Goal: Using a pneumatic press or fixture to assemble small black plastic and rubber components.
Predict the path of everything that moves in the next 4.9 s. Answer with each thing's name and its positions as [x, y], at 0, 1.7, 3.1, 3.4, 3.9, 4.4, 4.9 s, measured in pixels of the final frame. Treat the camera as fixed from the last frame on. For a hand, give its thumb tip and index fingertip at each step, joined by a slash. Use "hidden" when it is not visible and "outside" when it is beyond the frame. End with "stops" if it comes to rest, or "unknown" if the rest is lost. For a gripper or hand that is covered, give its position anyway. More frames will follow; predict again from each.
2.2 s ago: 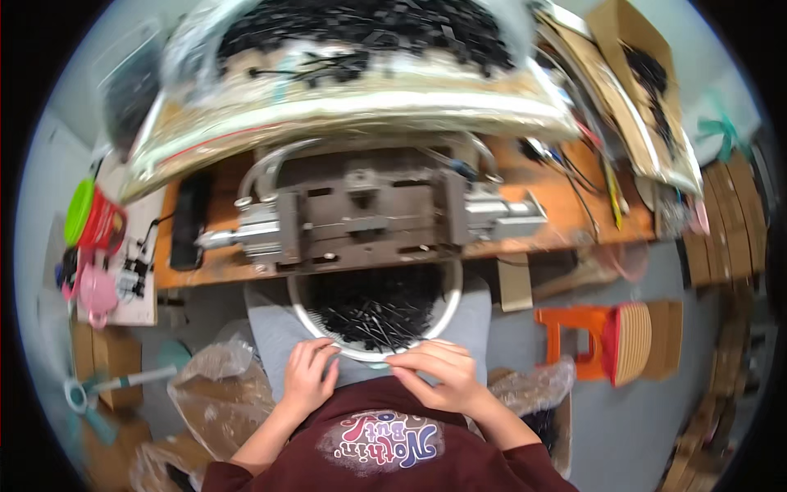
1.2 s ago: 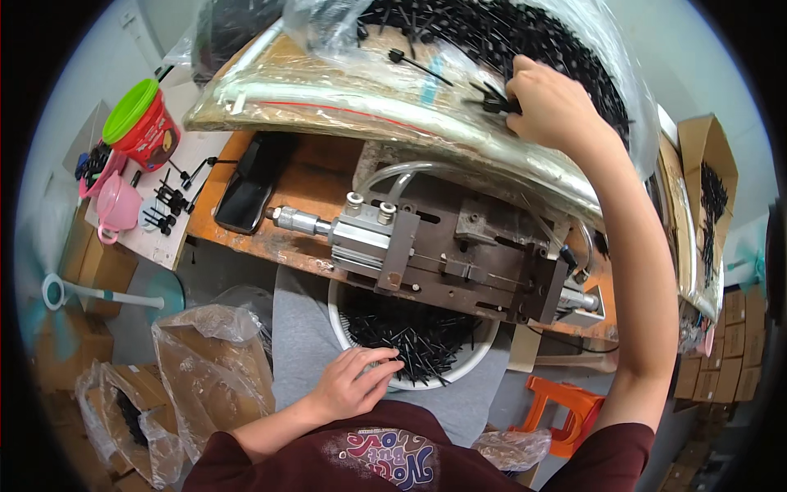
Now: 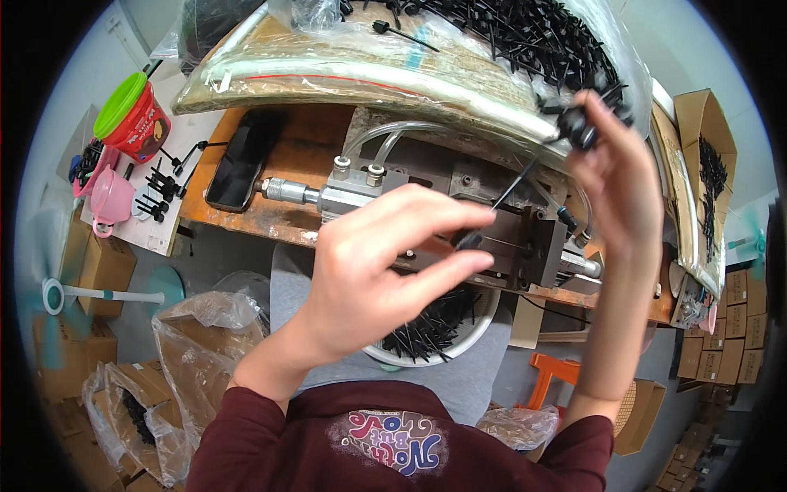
bunch of black plastic stems: [582, 123] [533, 287] hidden hidden hidden hidden hidden
black stem with rubber head: [494, 209] [461, 254] hidden hidden hidden hidden hidden
left hand: [467, 259]/[483, 211] [455, 333]/[475, 289] [384, 35]/[389, 22] [413, 55]/[415, 41] [440, 305]/[450, 281] [445, 286]/[451, 273] [492, 305]/[489, 267]
right hand: [592, 102]/[573, 111] [541, 298]/[542, 284] [452, 298]/[455, 280] [460, 294]/[461, 274] [515, 91]/[522, 75] [528, 109]/[522, 87] [562, 109]/[561, 87]

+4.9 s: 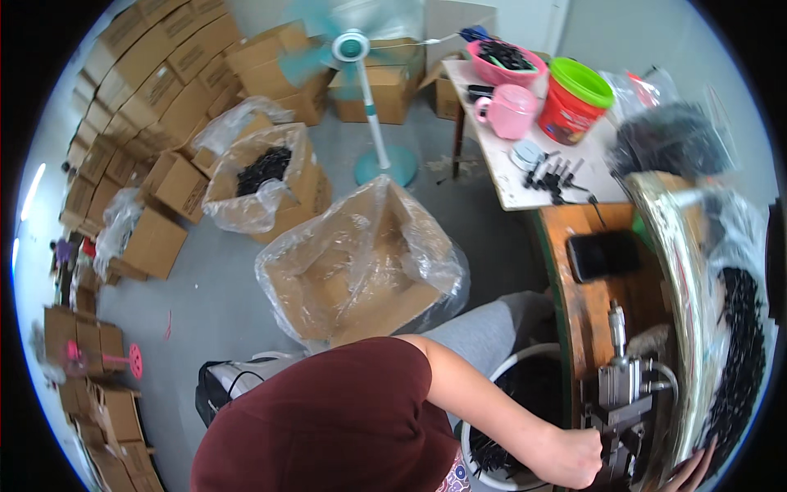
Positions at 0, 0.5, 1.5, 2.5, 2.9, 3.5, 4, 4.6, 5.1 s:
bunch of black plastic stems: hidden hidden outside outside outside outside [611, 484] hidden hidden
black stem with rubber head: hidden hidden hidden hidden [588, 487] [623, 443] [608, 449] hidden hidden
black stem with rubber head: hidden hidden hidden hidden hidden hidden hidden [612, 461] [615, 439]
left hand: [559, 486]/[585, 470] [611, 470]/[623, 450] [577, 451]/[589, 444] outside [560, 479]/[585, 482] [575, 453]/[586, 451] outside [565, 480]/[587, 478] [569, 454]/[584, 452]
right hand: [700, 449]/[711, 440] [647, 448]/[657, 432] outside/[627, 484] outside outside/[586, 485] outside outside/[588, 483] outside outside

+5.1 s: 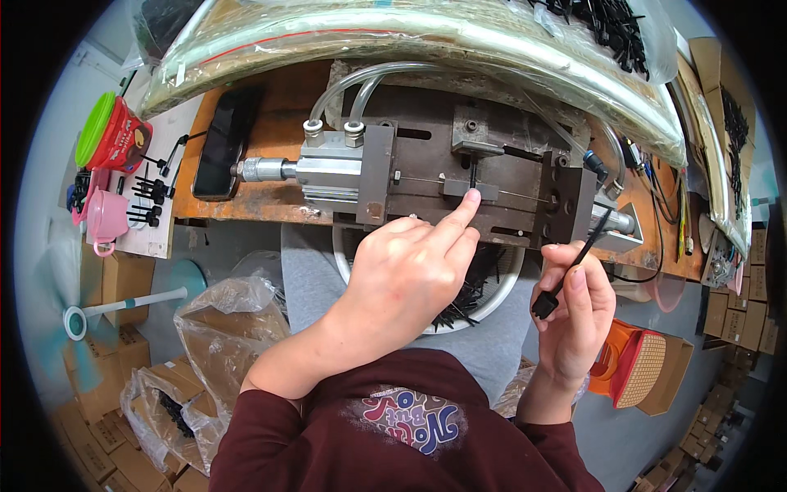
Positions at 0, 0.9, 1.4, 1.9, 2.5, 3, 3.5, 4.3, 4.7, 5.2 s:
black stem with rubber head: [574, 262] [376, 154] [293, 175] [326, 173] [457, 197] [472, 187] [472, 174] hidden hidden hidden
black stem with rubber head: hidden hidden hidden hidden hidden hidden hidden [460, 188] [473, 176] [467, 215]
black stem with rubber head: hidden hidden hidden hidden hidden hidden hidden [608, 241] [617, 249] [505, 196]
left hand: [457, 259]/[463, 238] [391, 248]/[369, 210] [323, 248]/[279, 222] [345, 248]/[320, 216] [451, 287]/[456, 259] [457, 270]/[462, 249] [456, 258]/[462, 239] [451, 277]/[467, 246] [456, 257]/[465, 236] [472, 44]/[472, 13]
right hand: [571, 268]/[541, 256] outside outside outside [501, 4]/outside outside outside [579, 208]/[571, 168] [623, 298]/[614, 191] [487, 266]/[505, 250]

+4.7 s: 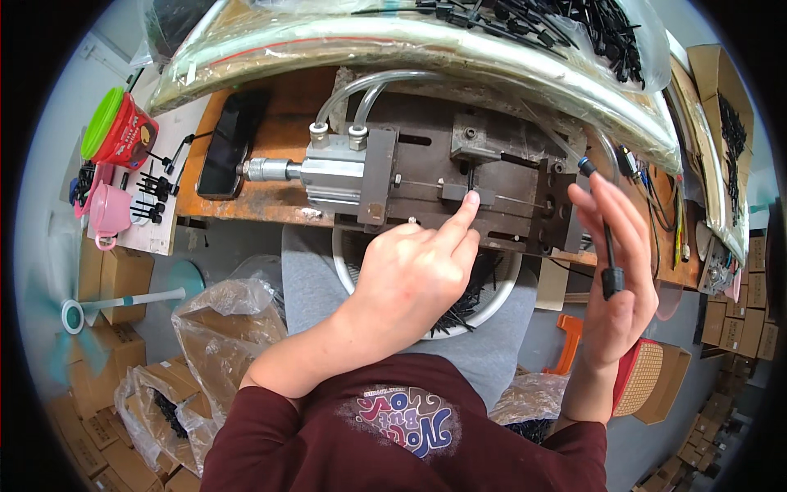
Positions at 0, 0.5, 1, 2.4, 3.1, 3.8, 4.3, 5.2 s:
black stem with rubber head: [471, 182] [465, 219] hidden hidden hidden hidden hidden hidden
black stem with rubber head: [609, 248] [502, 202] [471, 180] hidden hidden hidden hidden hidden
black stem with rubber head: hidden hidden [476, 28] [475, 179] hidden hidden hidden hidden
bunch of black plastic stems: hidden hidden hidden outside [546, 227] [558, 276] [562, 250] hidden
black stem with rubber head: hidden hidden hidden hidden [502, 213] [472, 183] hidden hidden
left hand: [454, 260]/[463, 239] [471, 54]/[472, 25] [467, 66]/[477, 34] [461, 261]/[464, 244] [470, 294]/[489, 266] [459, 267]/[466, 241] [469, 296]/[493, 264] [434, 305]/[439, 270]
right hand: [615, 294]/[606, 195] [484, 269]/[501, 253] [455, 257]/[469, 245] outside [504, 232]/[500, 210] [560, 270]/[567, 254] [537, 255]/[540, 228] [469, 263]/[472, 240]

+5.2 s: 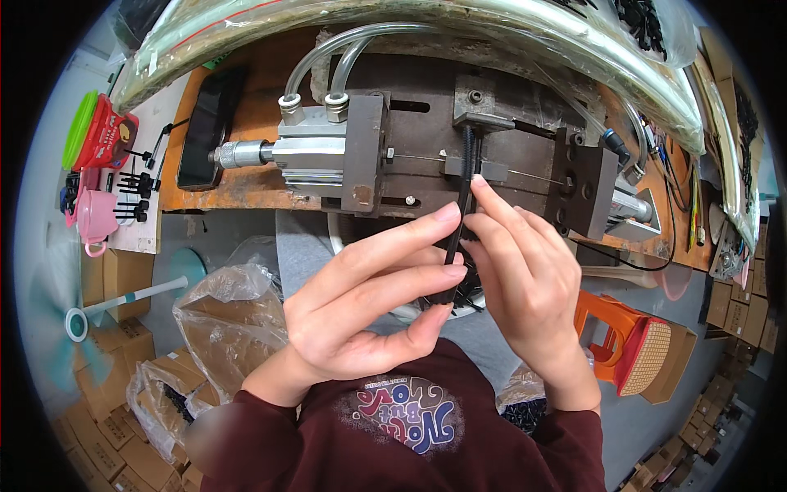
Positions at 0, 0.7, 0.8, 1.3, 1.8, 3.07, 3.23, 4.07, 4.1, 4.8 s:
black stem with rubber head: [477, 165] [474, 212] hidden hidden hidden hidden hidden hidden hidden hidden
black stem with rubber head: [459, 219] [481, 292] [480, 288] [501, 283] [494, 286] [476, 170] [479, 161] hidden hidden hidden
black stem with rubber head: hidden hidden hidden hidden hidden hidden outside [503, 179] [494, 180] hidden
black stem with rubber head: hidden hidden hidden hidden hidden outside outside outside outside [474, 108]
left hand: [437, 303]/[441, 264] [439, 360]/[440, 325] [449, 358]/[451, 321] [453, 362]/[462, 336] [450, 360]/[458, 334] [461, 271]/[463, 243] [468, 254]/[470, 232] outside outside [455, 172]/[464, 118]
right hand: [477, 248]/[480, 223] [515, 237]/[481, 231] [514, 238]/[484, 233] [552, 223]/[513, 245] [534, 235]/[498, 255] [581, 19]/outside outside [500, 252]/[510, 231] [491, 256]/[497, 236] [526, 103]/[539, 67]

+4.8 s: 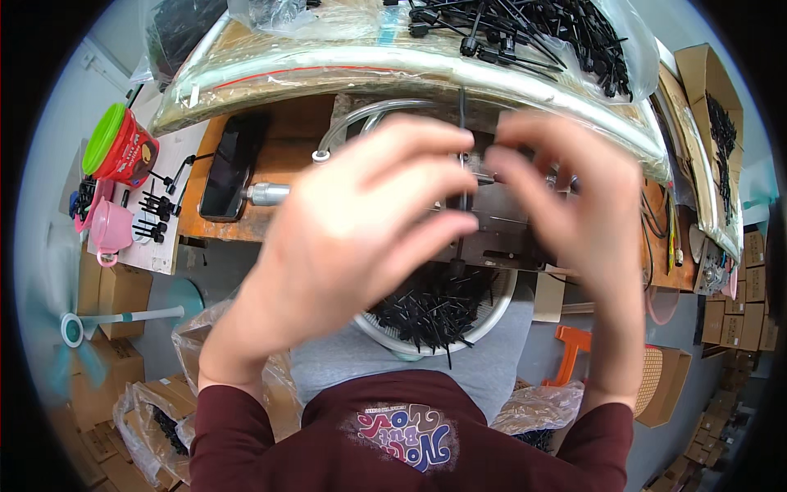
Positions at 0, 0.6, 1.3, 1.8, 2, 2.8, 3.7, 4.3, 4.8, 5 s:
black stem with rubber head: [464, 166] [468, 202] [465, 210] hidden hidden hidden hidden hidden hidden hidden
bunch of black plastic stems: hidden hidden outside [591, 3] [561, 108] [571, 258] [557, 269] [564, 258] [561, 268] [568, 262]
black stem with rubber head: hidden hidden hidden hidden hidden hidden hidden [493, 240] [468, 207] [463, 227]
left hand: [448, 219]/[455, 179] [457, 284]/[460, 265] [462, 301]/[464, 280] [481, 209]/[463, 124] [475, 206]/[494, 135] [457, 281]/[463, 260] [459, 283]/[461, 261] [468, 321]/[484, 291] [452, 284]/[462, 258] [479, 338]/[502, 302]
right hand: [503, 162]/[513, 132] [464, 15]/[466, 7] outside outside [597, 87]/[578, 73] [562, 248]/[558, 242] [550, 271]/[545, 250] [551, 255]/[542, 238] [579, 259]/[571, 248] [567, 261]/[557, 254]

